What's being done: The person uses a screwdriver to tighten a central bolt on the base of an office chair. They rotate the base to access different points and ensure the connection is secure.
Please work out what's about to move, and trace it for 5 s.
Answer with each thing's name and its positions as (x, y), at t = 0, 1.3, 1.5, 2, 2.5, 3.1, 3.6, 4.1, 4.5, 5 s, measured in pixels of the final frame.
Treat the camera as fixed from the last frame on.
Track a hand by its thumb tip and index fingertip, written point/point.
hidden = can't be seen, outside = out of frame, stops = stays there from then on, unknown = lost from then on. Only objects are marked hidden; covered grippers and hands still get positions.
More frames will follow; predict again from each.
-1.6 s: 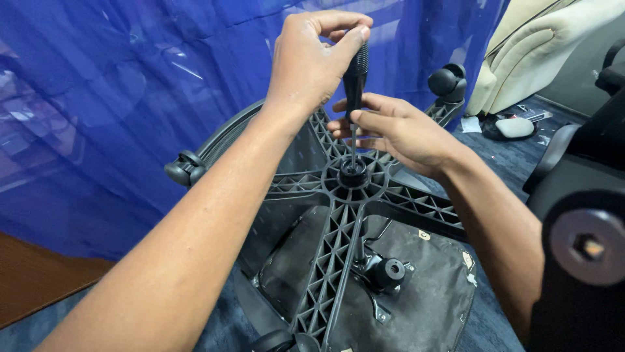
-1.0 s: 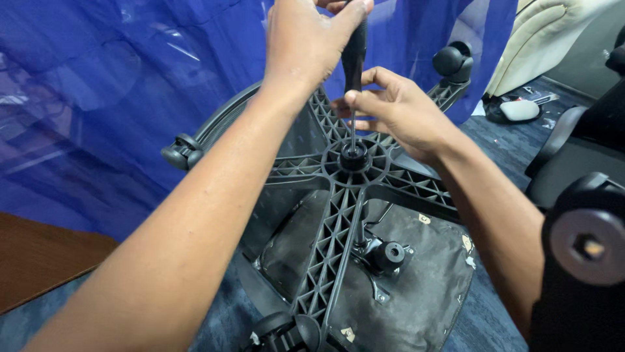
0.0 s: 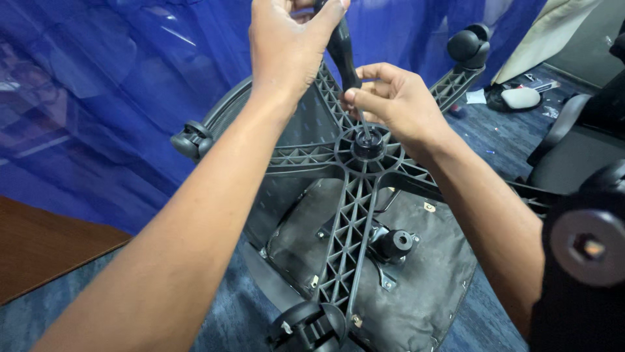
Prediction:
black-handled screwdriver: (347, 68) (339, 69) (346, 70) (347, 69) (350, 72) (350, 65) (334, 71) (345, 63) (349, 62) (351, 61)
left hand: (337, 7)/outside (320, 6)/outside (328, 8)/(316, 1) (330, 10)/outside (334, 10)/outside (344, 9)/outside (323, 2)/(325, 2) (334, 5)/outside outside (331, 0)/outside
right hand: (352, 94)/(352, 77) (345, 90)/(343, 80) (342, 91)/(353, 77) (343, 85)/(330, 81) (341, 97)/(355, 80) (340, 85)/(342, 69) (339, 94)/(347, 75) (339, 87)/(347, 72) (348, 91)/(353, 71) (347, 92)/(352, 70)

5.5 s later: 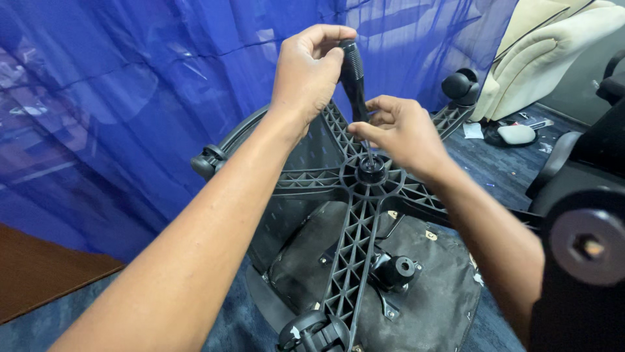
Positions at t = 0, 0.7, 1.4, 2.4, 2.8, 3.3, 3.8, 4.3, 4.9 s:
black-handled screwdriver: (356, 100) (363, 98) (359, 99) (359, 107) (348, 118) (343, 112) (340, 108) stops
left hand: (343, 46)/(356, 31) (357, 49)/(355, 35) (360, 45)/(359, 39) (347, 64)/(344, 42) (342, 75)/(336, 59) (331, 72)/(320, 57) (322, 66)/(315, 49) (344, 50)/(317, 26) (329, 53)/(326, 38)
right hand: (354, 128)/(356, 115) (360, 122)/(361, 110) (356, 122)/(350, 112) (367, 126)/(355, 114) (354, 144)/(356, 124) (351, 133)/(345, 116) (346, 129)/(337, 127) (345, 126)/(336, 119) (344, 128)/(330, 118)

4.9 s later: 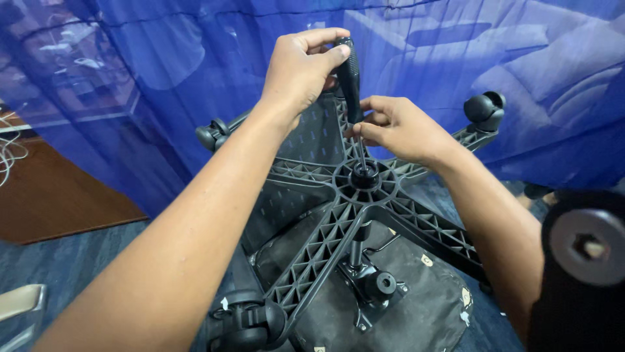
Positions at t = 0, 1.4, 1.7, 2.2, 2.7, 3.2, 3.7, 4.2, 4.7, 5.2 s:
black-handled screwdriver: (352, 103) (350, 93) (346, 95) (356, 92) (350, 93) (352, 91) (353, 95) (354, 94) (347, 94) (341, 94)
left hand: (351, 49)/(353, 33) (363, 40)/(353, 41) (349, 40)/(340, 30) (369, 35)/(359, 24) (358, 36)/(350, 39) (351, 34)/(347, 27) (352, 39)/(344, 24) (353, 36)/(352, 25) (342, 38)/(345, 25) (346, 35)/(340, 26)
right hand: (351, 127)/(342, 115) (338, 110)/(354, 95) (345, 117)/(336, 111) (344, 125)/(368, 105) (334, 113)/(364, 95) (347, 108)/(342, 102) (358, 109)/(346, 108) (348, 108)/(347, 100) (339, 116)/(355, 104) (336, 116)/(357, 105)

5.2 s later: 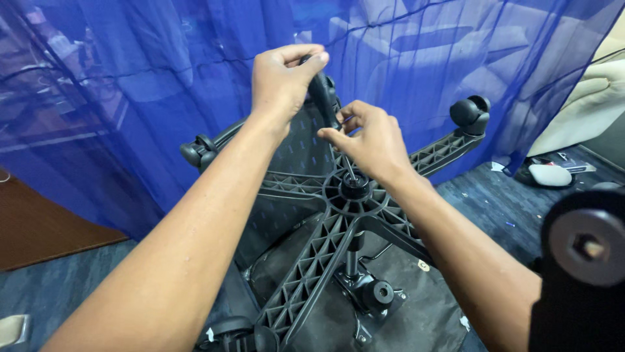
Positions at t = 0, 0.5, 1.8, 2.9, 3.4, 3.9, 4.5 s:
black-handled screwdriver: (327, 112) (330, 112) (351, 115) (450, 153) (471, 262) (406, 297) hidden
black five-legged chair base with casters: (353, 193) (353, 193) (353, 193) (353, 193) (371, 218) (358, 223) (358, 229)
left hand: (329, 58)/(323, 49) (319, 54)/(316, 55) (348, 66)/(346, 51) (389, 162)/(385, 138) (388, 235)/(393, 189) (413, 263)/(418, 235) (448, 311)/(437, 278)
right hand: (323, 134)/(343, 122) (331, 126)/(333, 119) (352, 132)/(350, 128) (414, 178)/(426, 156) (423, 282)/(426, 265) (390, 313)/(388, 296) (384, 325)/(380, 316)

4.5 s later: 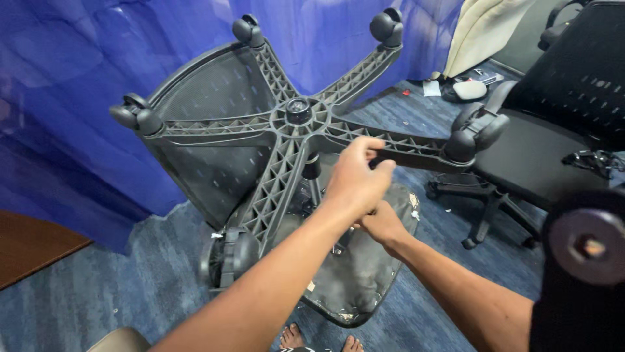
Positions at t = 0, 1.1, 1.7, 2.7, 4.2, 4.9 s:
black-handled screwdriver: hidden (393, 195) (386, 187) (371, 186) (372, 184) (373, 180)
left hand: (392, 160)/(379, 141) (331, 155)/(318, 156) (317, 153)/(325, 160) (352, 198)/(359, 185) (375, 195)/(369, 187) (368, 188)/(370, 180)
right hand: (349, 217)/(345, 213) (389, 196)/(391, 199) (385, 187)/(389, 183) (363, 188)/(381, 178) (367, 183)/(379, 175) (366, 178)/(380, 177)

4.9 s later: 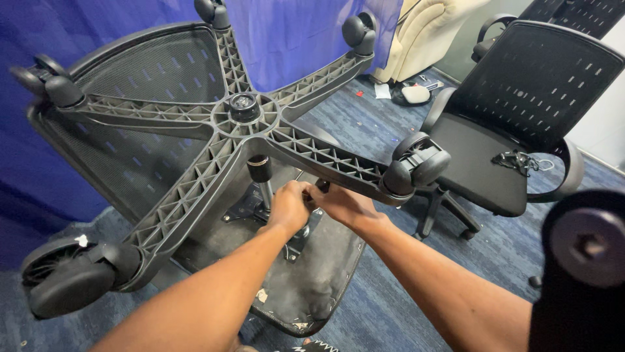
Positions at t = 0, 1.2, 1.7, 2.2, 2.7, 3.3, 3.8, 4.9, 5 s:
black-handled screwdriver: (316, 192) (310, 188) (309, 188) (305, 184) stops
left hand: (312, 199)/(314, 191) (316, 197)/(310, 181) (315, 198)/(312, 189) (302, 189)/(306, 182) (311, 193)/(307, 182) (310, 190)/(308, 185) (316, 187)/(308, 174) (311, 187)/(303, 171) (308, 179)/(303, 170)
right hand: (308, 190)/(324, 188) (315, 185)/(322, 180) (314, 188)/(315, 176) (309, 186)/(315, 169) (307, 178)/(311, 172) (300, 172)/(305, 163) (309, 165)/(312, 165) (299, 160)/(300, 154) (303, 166)/(304, 160)

